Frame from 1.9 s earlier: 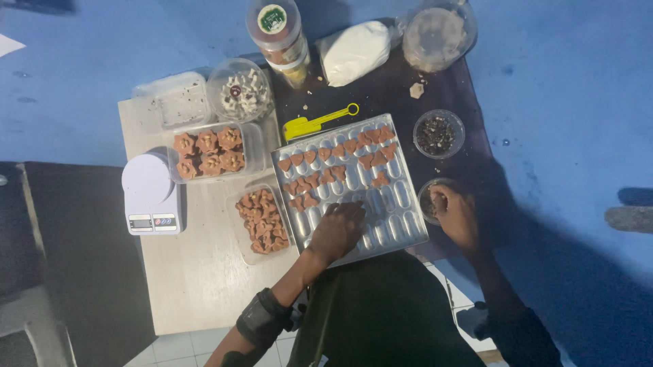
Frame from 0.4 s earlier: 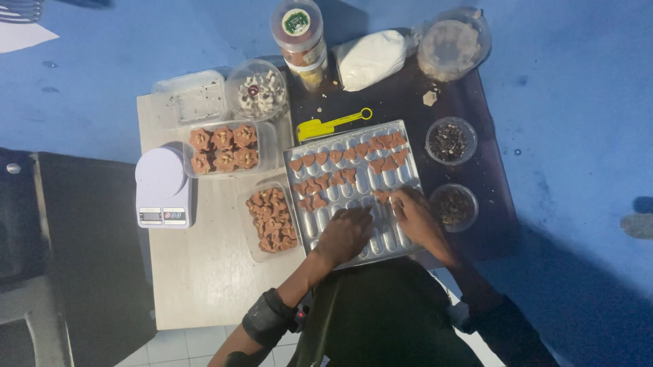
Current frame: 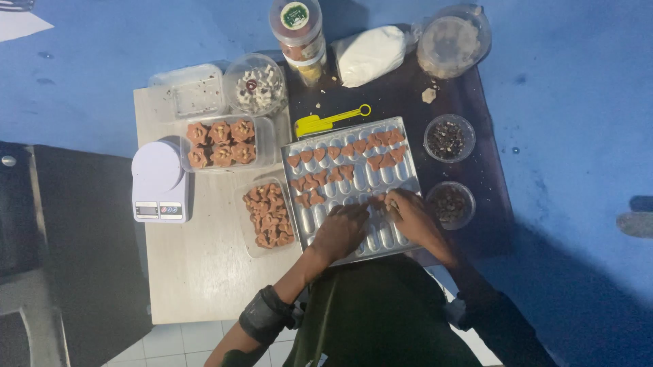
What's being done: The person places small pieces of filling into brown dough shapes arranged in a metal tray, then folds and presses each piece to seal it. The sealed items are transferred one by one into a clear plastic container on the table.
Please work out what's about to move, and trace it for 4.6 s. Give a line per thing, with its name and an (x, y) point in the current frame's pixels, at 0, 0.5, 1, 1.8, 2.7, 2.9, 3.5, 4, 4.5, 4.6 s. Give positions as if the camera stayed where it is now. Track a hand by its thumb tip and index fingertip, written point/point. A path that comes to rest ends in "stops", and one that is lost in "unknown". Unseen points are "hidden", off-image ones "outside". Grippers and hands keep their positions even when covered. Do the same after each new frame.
brown star-shaped dough piece: (377, 202) (375, 202) (373, 205) (372, 206) (373, 203) (372, 203) (373, 203) (372, 205) (349, 204) (343, 205)
left hand: (365, 232)/(366, 214) (365, 231)/(366, 213) (364, 231)/(365, 213) (363, 231)/(363, 216) (364, 232)/(364, 216) (364, 232)/(364, 216) (363, 232)/(365, 216) (361, 234)/(361, 216) (326, 225)/(324, 203) (319, 225)/(316, 203)
right hand: (390, 207)/(390, 204) (385, 209)/(382, 201) (384, 212)/(381, 203) (383, 208)/(378, 199) (381, 206)/(377, 196) (378, 206)/(375, 198) (388, 204)/(377, 189) (382, 211)/(379, 198) (354, 209)/(355, 201) (350, 209)/(350, 199)

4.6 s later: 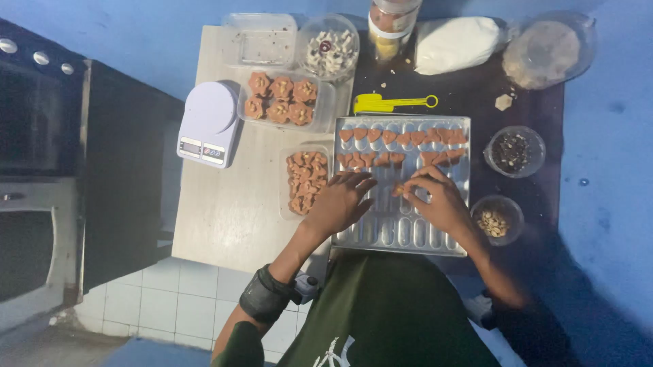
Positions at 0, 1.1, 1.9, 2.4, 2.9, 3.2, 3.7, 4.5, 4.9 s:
brown star-shaped dough piece: (399, 190) (281, 172) (275, 163) hidden hidden hidden hidden hidden hidden
left hand: (370, 202)/(373, 180) (268, 193)/(260, 172) (269, 188)/(256, 165) (297, 178)/(289, 151) (412, 207)/(425, 185) (439, 221)/(455, 204) (440, 221)/(453, 207) (431, 211)/(437, 199) (434, 212)/(437, 199)
right hand: (404, 195)/(407, 186) (290, 181)/(286, 171) (281, 174)/(270, 154) (319, 174)/(315, 158) (442, 201)/(442, 184) (502, 222)/(506, 207) (501, 212)/(502, 202) (485, 207)/(487, 203) (486, 208)/(490, 203)

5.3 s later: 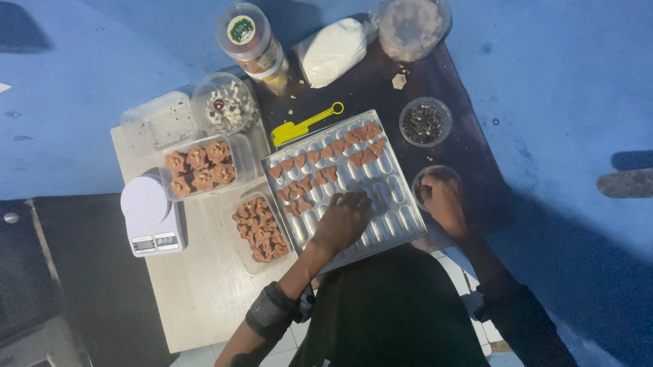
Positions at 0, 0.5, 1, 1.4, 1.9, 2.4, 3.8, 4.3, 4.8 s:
brown star-shaped dough piece: (304, 205) (304, 205) (304, 205) (304, 205) (304, 205) (300, 205) (303, 202) (343, 199) (379, 197)
left hand: (369, 216)/(367, 201) (368, 216)/(369, 200) (358, 225)/(357, 205) (339, 236)/(336, 214) (332, 239)/(326, 212) (330, 239)/(324, 216) (332, 240)/(326, 215) (333, 234)/(328, 214) (354, 220)/(352, 203)
right hand: (420, 189)/(421, 184) (421, 181)/(420, 174) (383, 192)/(381, 186) (335, 203)/(330, 197) (306, 203)/(302, 198) (297, 202)/(296, 199) (312, 206)/(300, 204) (343, 199)/(327, 197) (387, 203)/(376, 194)

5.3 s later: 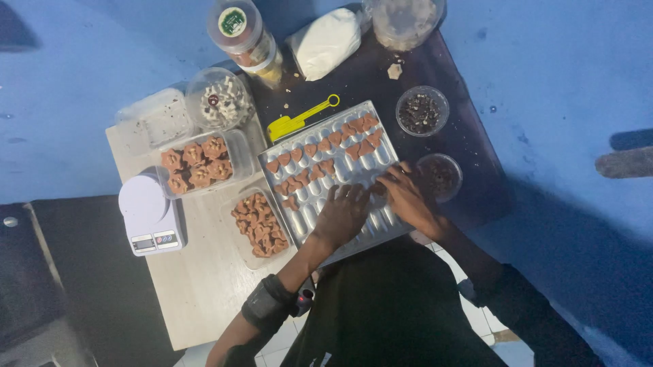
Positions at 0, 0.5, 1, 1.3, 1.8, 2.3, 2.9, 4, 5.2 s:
brown star-shaped dough piece: (377, 189) (376, 191) (377, 190) (377, 190) (379, 191) (378, 190) (379, 192) (267, 221) hidden
left hand: (364, 210)/(370, 188) (363, 220)/(366, 191) (362, 219)/(365, 188) (363, 218)/(364, 188) (363, 215)/(364, 189) (365, 213)/(366, 191) (355, 221)/(354, 193) (238, 214)/(219, 195) (390, 192)/(394, 166)
right hand: (391, 194)/(378, 177) (387, 191)/(380, 180) (385, 191)/(377, 181) (384, 194)/(378, 178) (386, 192)/(379, 178) (387, 192)/(379, 179) (383, 191)/(375, 185) (270, 231)/(268, 219) (424, 185)/(423, 172)

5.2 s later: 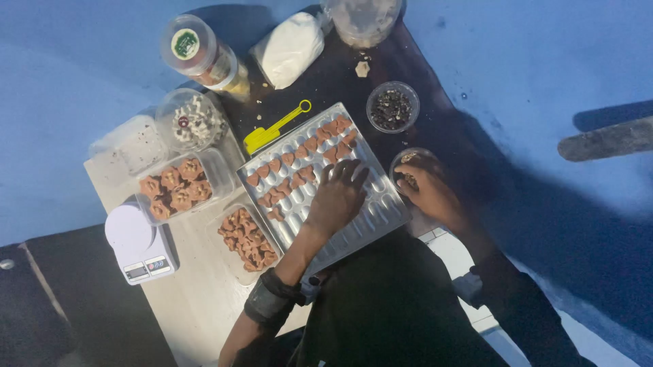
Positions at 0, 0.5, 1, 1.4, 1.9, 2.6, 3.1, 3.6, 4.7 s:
brown heart-shaped dough piece: (330, 154) (330, 154) (330, 154) (330, 154) (330, 154) (335, 159) (339, 162) (344, 179) (336, 186)
left hand: (364, 195)/(365, 169) (376, 189)/(379, 165) (380, 189)/(381, 163) (379, 192)/(380, 165) (377, 189)/(378, 166) (344, 185)/(343, 161) (331, 182)/(333, 157) (331, 201)/(336, 180) (318, 207)/(323, 194)
right hand: (398, 183)/(396, 170) (420, 181)/(414, 170) (411, 182)/(410, 170) (403, 177)/(399, 174) (404, 171)/(406, 168) (375, 170)/(372, 165) (353, 185)/(353, 179) (352, 196)/(346, 186) (332, 193)/(325, 186)

